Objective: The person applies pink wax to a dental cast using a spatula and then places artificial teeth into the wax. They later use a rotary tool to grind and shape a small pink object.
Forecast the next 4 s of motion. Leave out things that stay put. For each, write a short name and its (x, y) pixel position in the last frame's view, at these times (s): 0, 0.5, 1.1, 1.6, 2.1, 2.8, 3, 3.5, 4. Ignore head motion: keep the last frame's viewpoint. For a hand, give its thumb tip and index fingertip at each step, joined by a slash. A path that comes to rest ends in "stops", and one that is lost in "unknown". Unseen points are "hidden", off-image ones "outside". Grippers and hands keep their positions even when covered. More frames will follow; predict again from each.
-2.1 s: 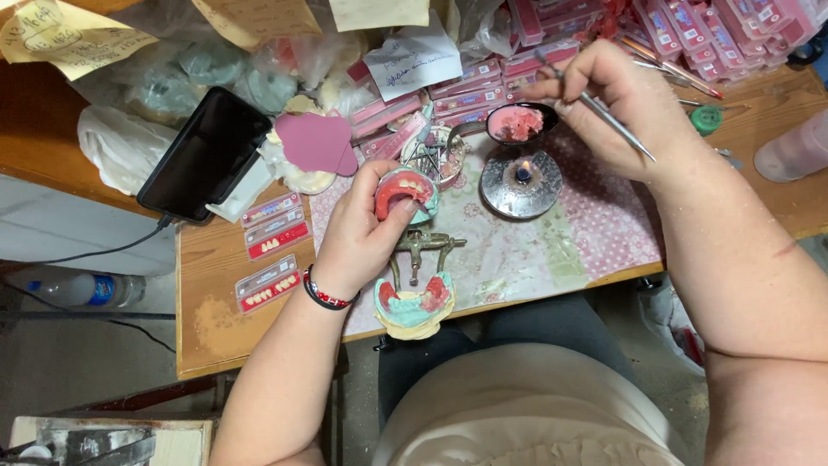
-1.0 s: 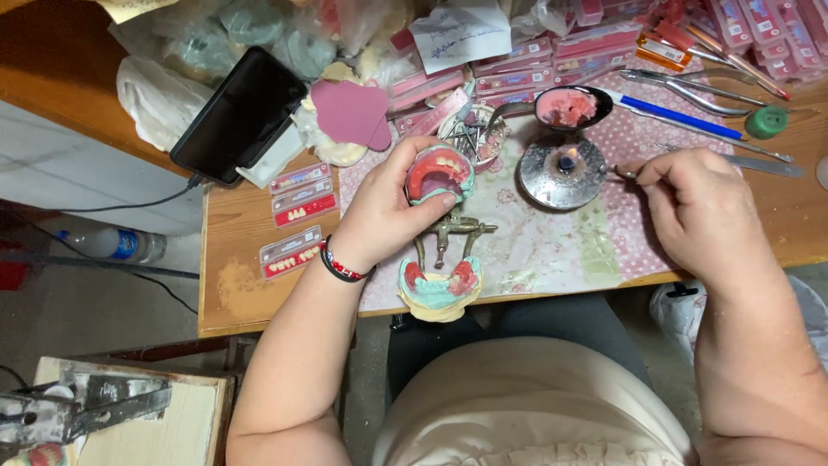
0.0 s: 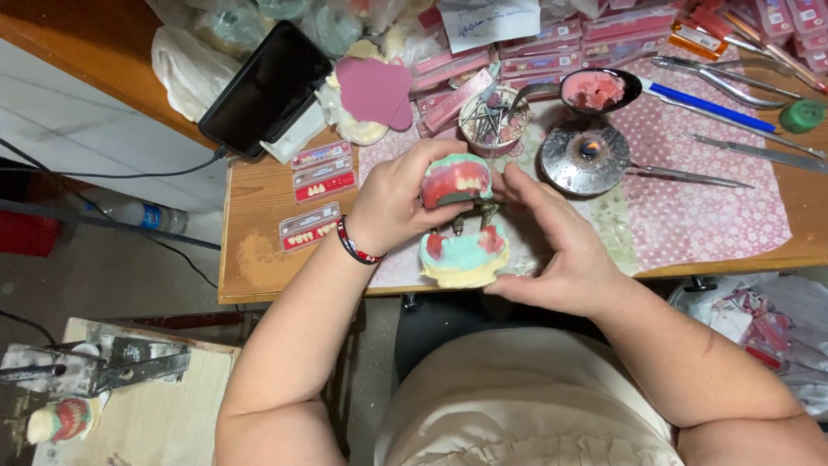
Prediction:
articulator with upper and lower dental casts: (462, 220) (478, 240) (475, 238) (472, 232) (461, 215) (454, 211) stops
left hand: (470, 208)/(459, 150) (471, 213)/(486, 190) (469, 211)/(483, 184) (478, 214)/(474, 177) (469, 192)/(439, 132) (462, 192)/(440, 125) (467, 198)/(439, 124) (359, 238)/(338, 208) (273, 252)/(274, 227)
right hand: (492, 288)/(513, 172) (488, 288)/(515, 209) (489, 280)/(504, 233) (492, 278)/(499, 226) (492, 289)/(495, 246) (490, 281)/(499, 232) (488, 287)/(497, 222) (582, 219)/(605, 216) (341, 357)/(340, 340)

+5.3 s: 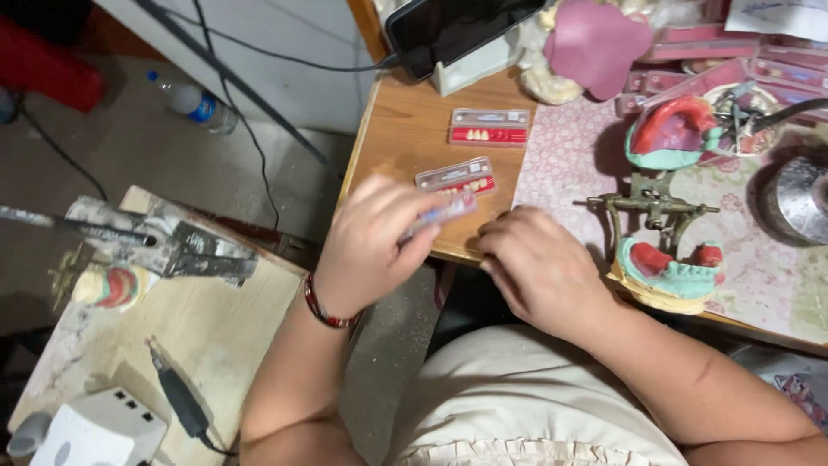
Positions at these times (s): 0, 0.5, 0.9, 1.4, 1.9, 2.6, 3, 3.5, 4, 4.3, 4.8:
clear case with row of small artificial teeth: (440, 212) (457, 230) (461, 228) (465, 225) (465, 228) (473, 223) (473, 222) (469, 223) (471, 215) stops
left hand: (440, 215)/(452, 198) (460, 241)/(458, 218) (469, 239)/(460, 212) (471, 244)/(455, 208) (470, 241)/(457, 219) (468, 239)/(459, 226) (468, 239)/(460, 225) (469, 240)/(459, 219) (464, 222)/(462, 213) (460, 217)/(462, 216) (464, 232)/(463, 221)
right hand: (483, 256)/(478, 244) (482, 236)/(476, 219) (485, 213)/(484, 214) (491, 205)/(495, 209) (499, 238)/(486, 240) (496, 237)/(495, 245) (499, 238)/(492, 242) stops

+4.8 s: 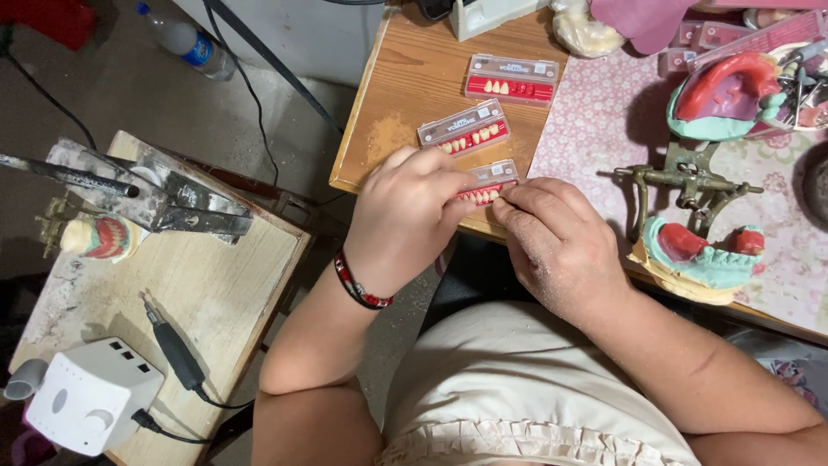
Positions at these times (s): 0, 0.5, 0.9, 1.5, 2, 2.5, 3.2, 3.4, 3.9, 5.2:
clear case with row of small artificial teeth: (484, 185) (477, 191) (486, 186) (497, 190) (482, 196) (486, 198) (530, 190) (546, 189) (542, 186) (492, 199)
left hand: (472, 202)/(472, 190) (473, 210)/(478, 188) (474, 197)/(471, 192) (476, 189)/(458, 203) (459, 181)/(464, 188) (467, 217)/(466, 209) (475, 200)/(469, 193) (474, 200)/(464, 198) (474, 198)/(466, 192) (460, 189)/(450, 210)

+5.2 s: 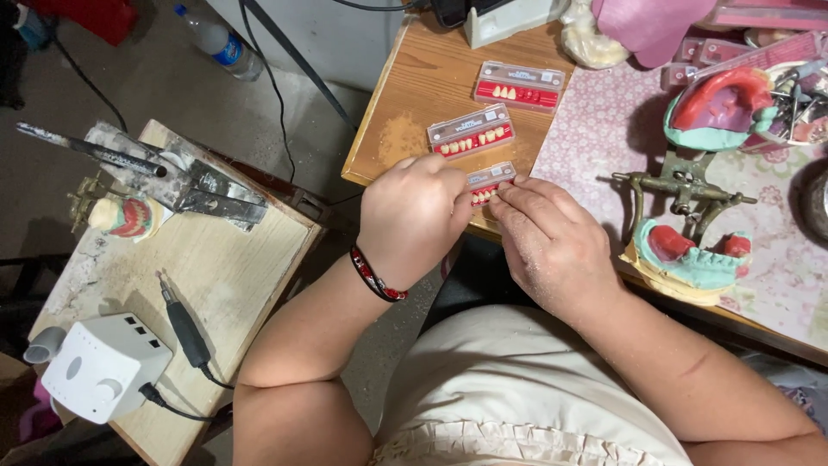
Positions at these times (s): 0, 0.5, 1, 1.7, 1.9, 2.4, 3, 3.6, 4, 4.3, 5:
articulator with upper and lower dental casts: (683, 190) (683, 190) (683, 190) (683, 190) (683, 190) (683, 190) (678, 198) (677, 205) (688, 161) (694, 152) (696, 154)
clear case with row of small artificial teeth: (485, 185) (489, 186) (494, 184) (499, 181) (497, 178) (499, 147) (534, 144) stops
clear case with row of large artificial teeth: (471, 133) (471, 133) (471, 133) (471, 133) (471, 133) (475, 106) (468, 102) stops
clear case with three artificial teeth: (519, 87) (519, 87) (519, 87) (519, 87) (519, 87) (532, 74) stops
left hand: (463, 184)/(452, 204) (460, 192)/(467, 198) (468, 206)/(467, 197) (459, 212)/(458, 201) (459, 206)/(459, 197) (458, 192)/(451, 194) (525, 172)/(518, 177) (745, 187)/(729, 85) (777, 145)/(822, 42) (774, 131)/(815, 29) (769, 135)/(820, 40)
right hand: (503, 208)/(493, 204) (506, 211)/(496, 206) (509, 210)/(505, 204) (509, 215)/(507, 203) (500, 219)/(505, 199) (471, 251)/(498, 170) (671, 295)/(710, 221) (661, 333)/(702, 252) (652, 262)/(712, 186) (657, 255)/(722, 186) (706, 232)/(723, 193)

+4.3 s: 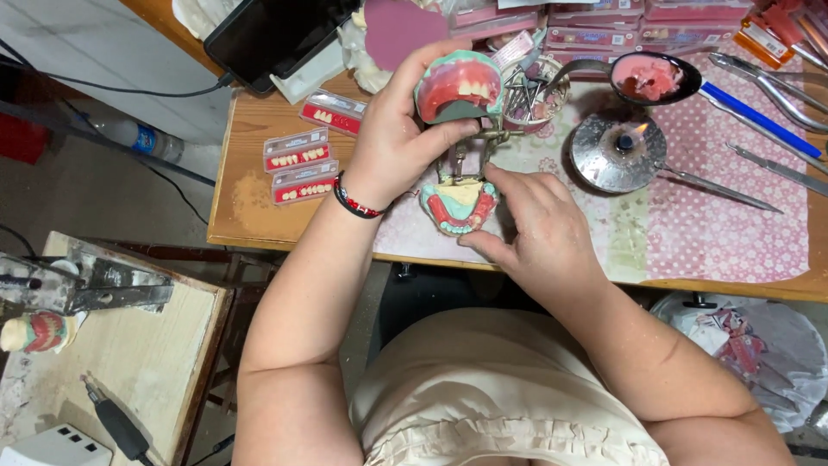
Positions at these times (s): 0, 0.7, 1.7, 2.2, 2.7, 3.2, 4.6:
left hand: (478, 125)/(461, 48) (483, 128)/(474, 53) stops
right hand: (460, 241)/(489, 171) (488, 211)/(489, 177) (485, 211)/(490, 181) (482, 213)/(490, 182) (486, 211)/(491, 181) stops

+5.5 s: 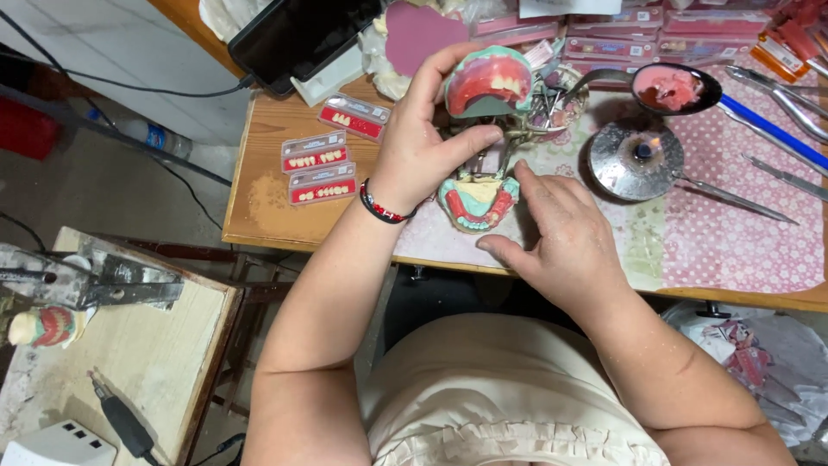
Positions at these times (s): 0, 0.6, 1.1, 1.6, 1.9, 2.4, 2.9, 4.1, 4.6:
single artificial tooth: hidden (337, 208) hidden hidden hidden (385, 442) outside hidden hidden
black rotary handpiece: (126, 422) (126, 422) (126, 422) (126, 422) (126, 422) (126, 422) (126, 422) (222, 339) (240, 370)
left hand: (501, 131)/(474, 49) (234, 180)/(211, 158) (344, 212)/(341, 206) (351, 208)/(343, 209) (378, 335)/(383, 321) (386, 435)/(372, 429) outside (97, 461)/(100, 456) (145, 442)/(141, 435)
right hand: (481, 243)/(518, 167) (495, 271)/(523, 234) (345, 257)/(359, 252) (349, 264)/(358, 266) (395, 315)/(381, 320) (402, 417)/(387, 414) (266, 457)/(258, 465) (148, 369)/(156, 375) (160, 424)/(160, 427)

